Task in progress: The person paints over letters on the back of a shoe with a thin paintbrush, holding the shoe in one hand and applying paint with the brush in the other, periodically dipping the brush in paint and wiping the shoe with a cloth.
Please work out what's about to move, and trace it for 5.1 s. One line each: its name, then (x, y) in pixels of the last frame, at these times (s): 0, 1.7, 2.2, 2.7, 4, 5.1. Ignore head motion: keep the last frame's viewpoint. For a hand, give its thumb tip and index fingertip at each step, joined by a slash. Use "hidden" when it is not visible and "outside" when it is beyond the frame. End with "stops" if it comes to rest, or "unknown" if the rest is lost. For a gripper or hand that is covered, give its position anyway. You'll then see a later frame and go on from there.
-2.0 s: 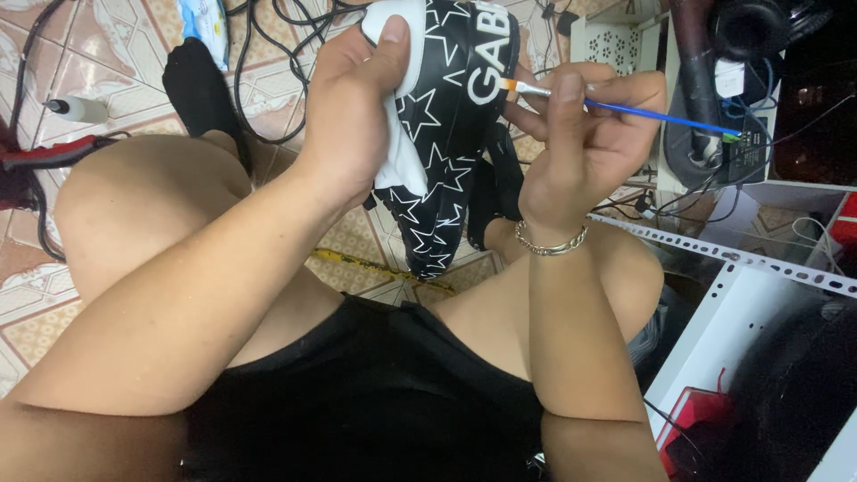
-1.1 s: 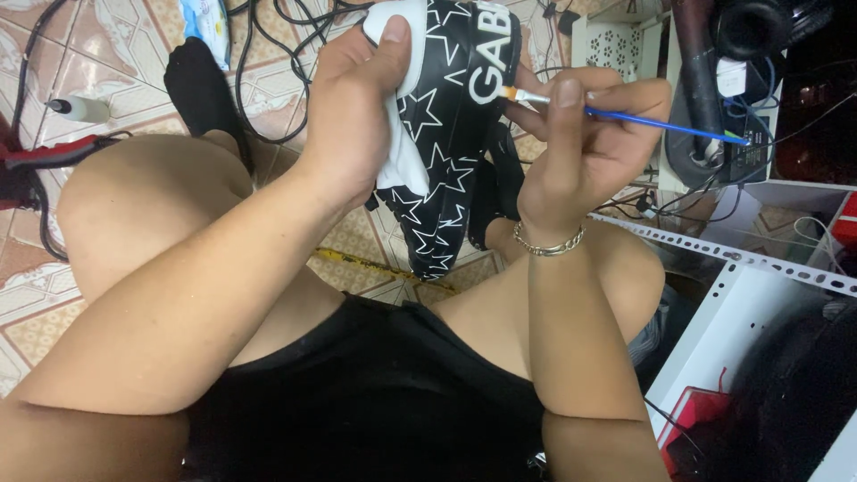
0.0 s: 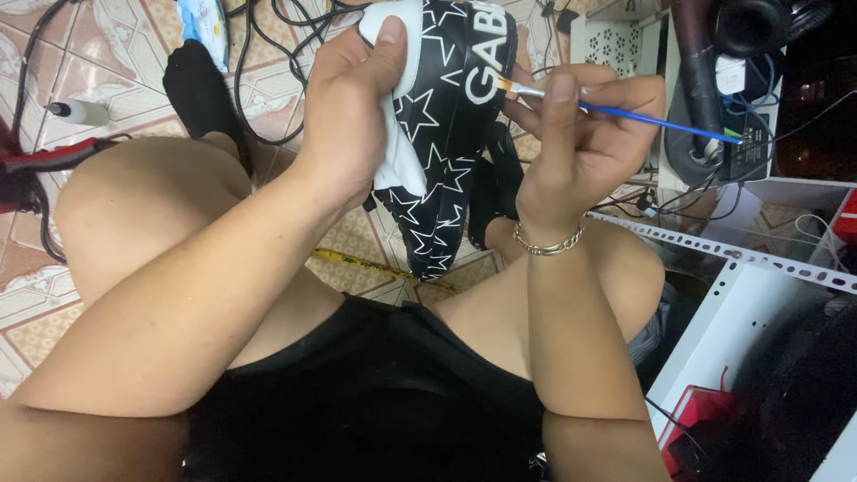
black star-patterned shoe: (439, 120) hidden (422, 156) (447, 170) (441, 114) (448, 119)
thin blue paintbrush: (616, 111) outside outside outside (556, 177) (556, 181)
white cloth: (398, 114) hidden (390, 151) (416, 150) (406, 122) (411, 125)
right hand: (564, 84)/(591, 99) outside outside (850, 371)/(837, 367) (514, 138)/(549, 148) (515, 137)/(549, 150)

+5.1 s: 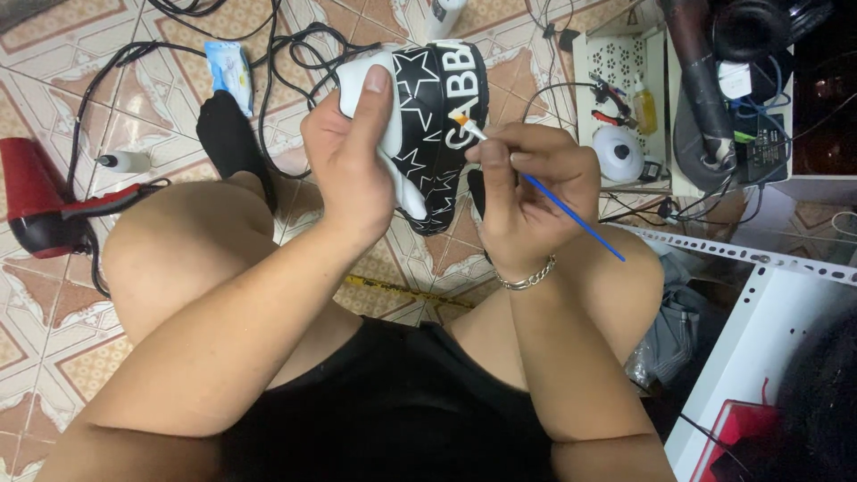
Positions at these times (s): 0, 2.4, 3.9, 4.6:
black star-patterned shoe: (428, 131) (372, 173) (426, 197) (428, 198)
thin blue paintbrush: (541, 187) outside (587, 168) (591, 164)
white cloth: (392, 139) (339, 167) (391, 187) (392, 190)
left hand: (373, 77)/(407, 93) (371, 109)/(367, 103) (391, 111)/(417, 140) (390, 113)/(416, 145)
right hand: (496, 145)/(532, 156) outside (536, 145)/(558, 159) (531, 143)/(557, 156)

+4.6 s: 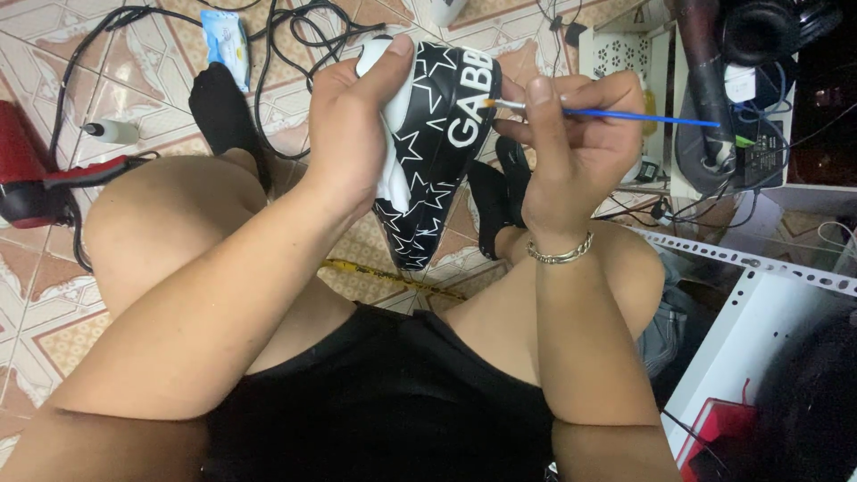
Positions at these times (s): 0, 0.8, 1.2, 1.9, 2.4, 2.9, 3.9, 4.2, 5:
left hand: (399, 46)/(423, 85) (401, 36)/(458, 70) (400, 38)/(457, 68) (395, 29)/(454, 63) (402, 39)/(444, 74) (400, 36)/(426, 74) (398, 31)/(454, 61) (400, 35)/(451, 64) (395, 38)/(421, 77)

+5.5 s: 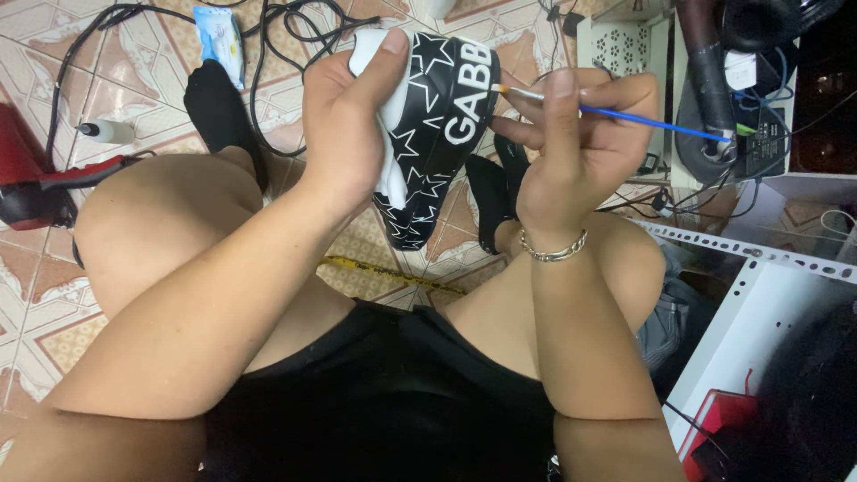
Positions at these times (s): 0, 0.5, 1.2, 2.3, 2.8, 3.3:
black star-patterned shoe: (428, 131) (432, 131) (445, 120) (455, 120) (435, 148) (435, 148)
thin blue paintbrush: (609, 112) (608, 109) (677, 130) (736, 175) (798, 258) hidden
white cloth: (390, 125) (393, 126) (409, 112) hidden hidden (278, 174)
left hand: (393, 39)/(419, 80) (396, 42)/(423, 79) (421, 48)/(438, 82) (434, 168)/(443, 165) (390, 93)/(390, 95) (286, 181)/(269, 139)
right hand: (566, 78)/(583, 95) (565, 80)/(584, 90) (660, 86)/(660, 108) (707, 158)/(730, 160) (775, 266)/(809, 239) (830, 431)/(839, 448)

